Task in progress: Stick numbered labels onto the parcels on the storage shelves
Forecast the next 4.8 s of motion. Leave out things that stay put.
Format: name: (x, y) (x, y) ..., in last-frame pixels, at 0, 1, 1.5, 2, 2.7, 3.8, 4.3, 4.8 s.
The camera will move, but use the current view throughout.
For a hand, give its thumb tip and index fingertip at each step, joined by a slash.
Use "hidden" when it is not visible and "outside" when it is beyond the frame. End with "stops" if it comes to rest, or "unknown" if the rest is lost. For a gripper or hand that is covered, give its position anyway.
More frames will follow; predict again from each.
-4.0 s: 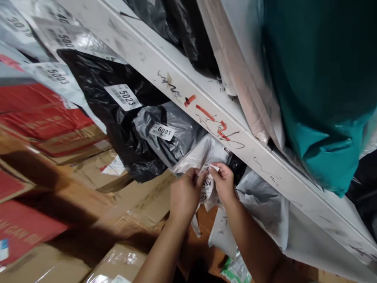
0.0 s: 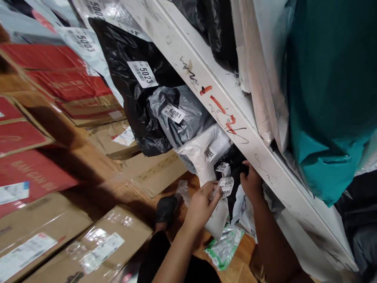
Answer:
white label backing strip: (219, 211) (219, 208) (212, 207) (216, 209) (216, 207) (218, 213) (201, 211) (193, 194)
number label 6005: (227, 184) (228, 189) (225, 179) (228, 178) (224, 181) (222, 193) (237, 187) hidden
light grey parcel: (246, 211) (246, 211) (246, 211) (246, 211) (246, 211) (246, 211) (258, 217) (250, 215)
left hand: (220, 190)/(221, 193) (221, 187)/(222, 190) (222, 175)/(223, 181) (224, 177)/(225, 176) (221, 175)/(219, 183) (218, 198)/(217, 197) (235, 185)/(236, 186) (233, 179)/(230, 185)
right hand: (243, 172)/(239, 163) (234, 178)/(231, 179) (231, 177)/(228, 176) (226, 178)/(228, 176) (230, 166)/(227, 168) (236, 180)/(231, 176) (253, 188)/(244, 184) (240, 183)/(235, 177)

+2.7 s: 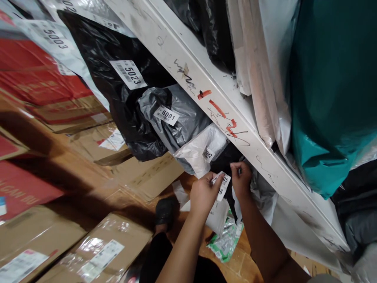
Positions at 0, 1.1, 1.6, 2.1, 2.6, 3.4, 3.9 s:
white label backing strip: (218, 206) (220, 211) (203, 210) (193, 195) (203, 203) (224, 223) (232, 216)
number label 6005: (224, 180) (222, 192) (237, 185) hidden hidden hidden hidden
light grey parcel: (262, 197) (262, 197) (259, 211) (251, 210) (258, 213) (268, 217) (260, 208)
left hand: (221, 175)/(219, 182) (219, 197)/(218, 196) (235, 183)/(236, 184) (232, 177)/(229, 183) (232, 179)/(228, 180) (234, 193)/(233, 198) (230, 196)/(231, 196)
right hand: (229, 164)/(225, 166) (235, 178)/(230, 174) (252, 184)/(244, 181) (240, 180)/(234, 175) unknown

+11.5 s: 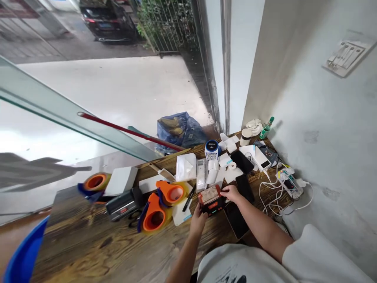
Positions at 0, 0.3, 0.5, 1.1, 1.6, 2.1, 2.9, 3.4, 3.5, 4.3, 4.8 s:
small used-up label roll: hidden (212, 195) (212, 194) (211, 198) (249, 181) (257, 185) stops
full white label roll: (232, 167) (232, 167) (232, 167) (232, 167) (232, 167) (231, 167) (214, 206) (166, 246) (148, 265) outside outside
left hand: (205, 214)/(202, 200) (203, 209)/(204, 197) (209, 201)/(211, 192) (207, 203)/(209, 196) (206, 202)/(211, 198) (208, 202)/(210, 200) (206, 213)/(209, 207) (151, 275)/(153, 267) outside outside outside
right hand: (218, 194)/(220, 193) (219, 193)/(221, 191) (218, 197)/(220, 192) (214, 203)/(214, 190) (246, 182)/(245, 180) (230, 172)/(232, 163) (212, 198)/(212, 200) (167, 241)/(174, 238) (145, 261)/(156, 256) outside outside

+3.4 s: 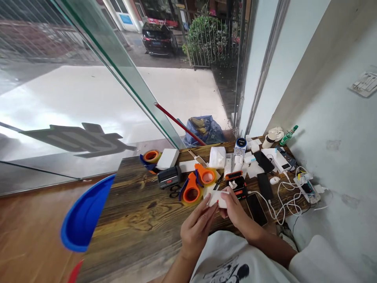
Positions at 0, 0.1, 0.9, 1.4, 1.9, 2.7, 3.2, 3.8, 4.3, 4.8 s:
full white label roll: (218, 199) (207, 208) (143, 261) (143, 264) (141, 263) (142, 262) (142, 263) (134, 264) (128, 264) (137, 265)
left hand: (212, 212)/(218, 203) (198, 223)/(203, 214) outside outside/(126, 281) outside/(123, 281) outside/(120, 282) outside/(123, 281) outside/(117, 266) outside outside/(116, 280)
right hand: (220, 194)/(221, 197) (207, 202)/(210, 204) (144, 254)/(157, 255) (145, 254)/(151, 258) (137, 259)/(151, 258) (143, 253)/(154, 256) (140, 256)/(154, 257) (134, 260)/(147, 262) (125, 262)/(144, 259) (125, 265)/(143, 260)

